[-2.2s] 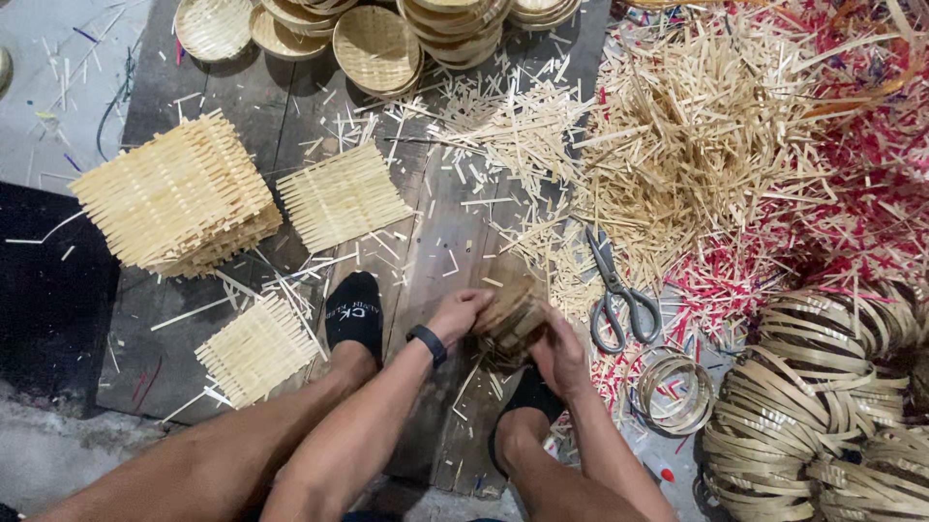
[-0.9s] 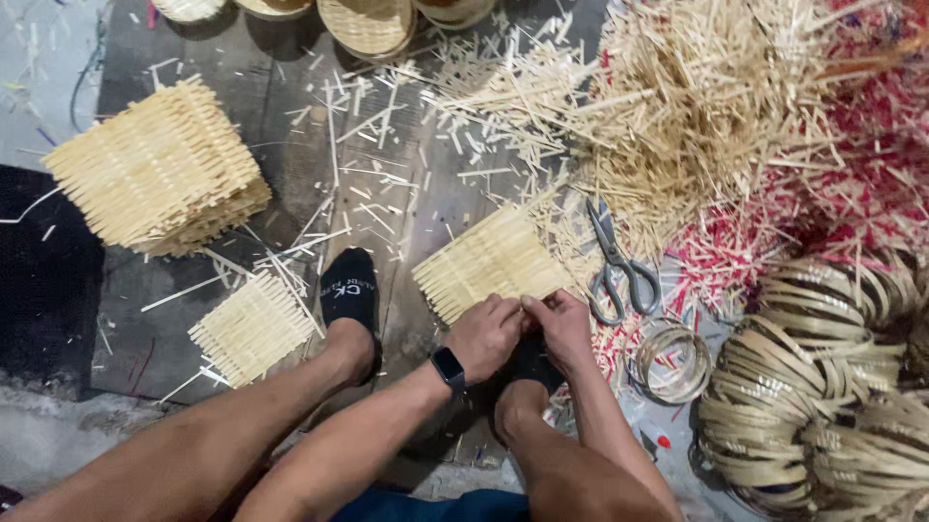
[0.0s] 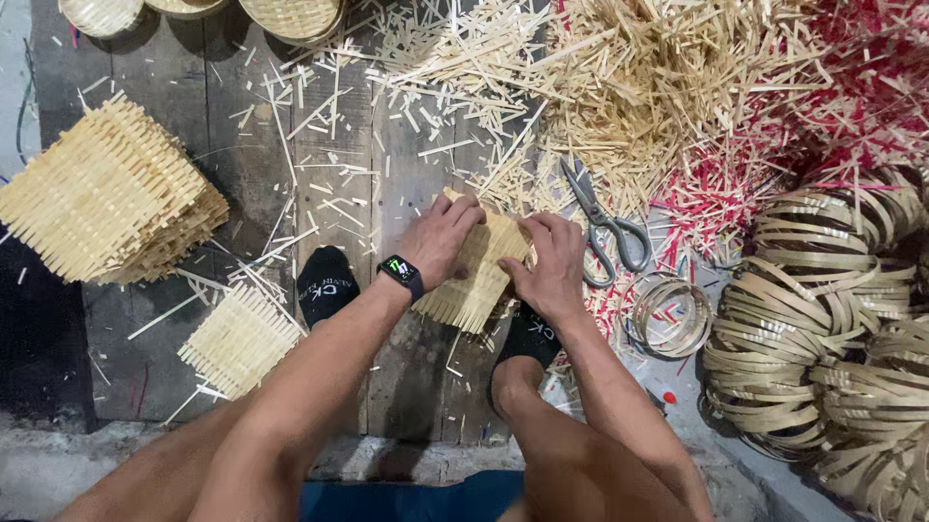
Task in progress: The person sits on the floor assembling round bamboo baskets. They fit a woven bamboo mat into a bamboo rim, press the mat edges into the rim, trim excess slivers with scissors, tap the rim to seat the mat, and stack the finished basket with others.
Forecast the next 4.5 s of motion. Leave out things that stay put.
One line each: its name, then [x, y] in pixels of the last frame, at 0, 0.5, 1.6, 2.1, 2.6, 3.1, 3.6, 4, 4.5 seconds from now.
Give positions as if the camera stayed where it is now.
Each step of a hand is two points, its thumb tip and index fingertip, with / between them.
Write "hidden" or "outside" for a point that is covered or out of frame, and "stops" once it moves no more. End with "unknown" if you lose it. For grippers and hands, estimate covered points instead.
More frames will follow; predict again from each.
left hand: [460, 274]/[480, 218] [462, 275]/[484, 221] [467, 270]/[487, 203] [427, 261]/[421, 248] [426, 252]/[402, 231] [463, 299]/[456, 299] stops
right hand: [502, 264]/[524, 221] [502, 263]/[527, 223] [503, 252]/[518, 209] [512, 258]/[522, 258] [506, 261]/[511, 251] [508, 261]/[516, 255] [509, 238]/[532, 210] [473, 220]/[476, 213] [473, 223]/[475, 210]

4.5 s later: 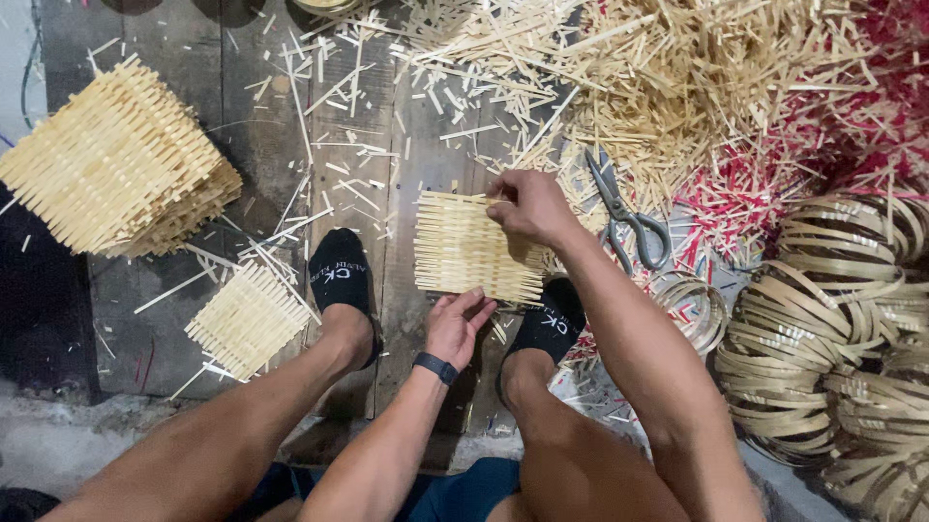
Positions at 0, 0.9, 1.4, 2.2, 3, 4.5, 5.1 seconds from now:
thin bamboo rim ring: hidden hidden [689, 330] [678, 326] [625, 316] [540, 276] [509, 250]
left hand: [475, 292]/[471, 287] [463, 295]/[463, 294] [453, 301]/[454, 300] [508, 357]/[507, 346] [567, 285]/[574, 266] [494, 193]/[500, 218] [480, 177]/[481, 195]
right hand: [493, 212]/[495, 199] [485, 221]/[478, 206] [651, 323]/[672, 316] [659, 325]/[669, 318] [711, 333]/[692, 331] [612, 228]/[586, 255] [570, 199]/[560, 228]

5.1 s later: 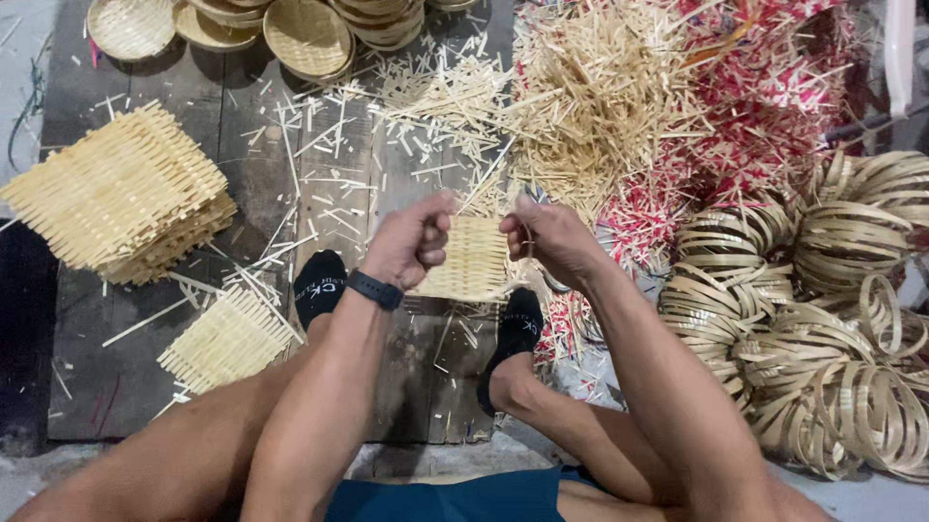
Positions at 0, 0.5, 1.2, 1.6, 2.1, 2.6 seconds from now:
thin bamboo rim ring: [472, 252] [455, 265] stops
left hand: [446, 196]/[447, 211] [418, 240]/[413, 234] [413, 250]/[406, 242] [414, 249]/[408, 242] [417, 246]/[412, 238] [427, 236]/[425, 228]
right hand: [515, 208]/[509, 233] [491, 247]/[494, 247] [484, 256]/[490, 251] stops

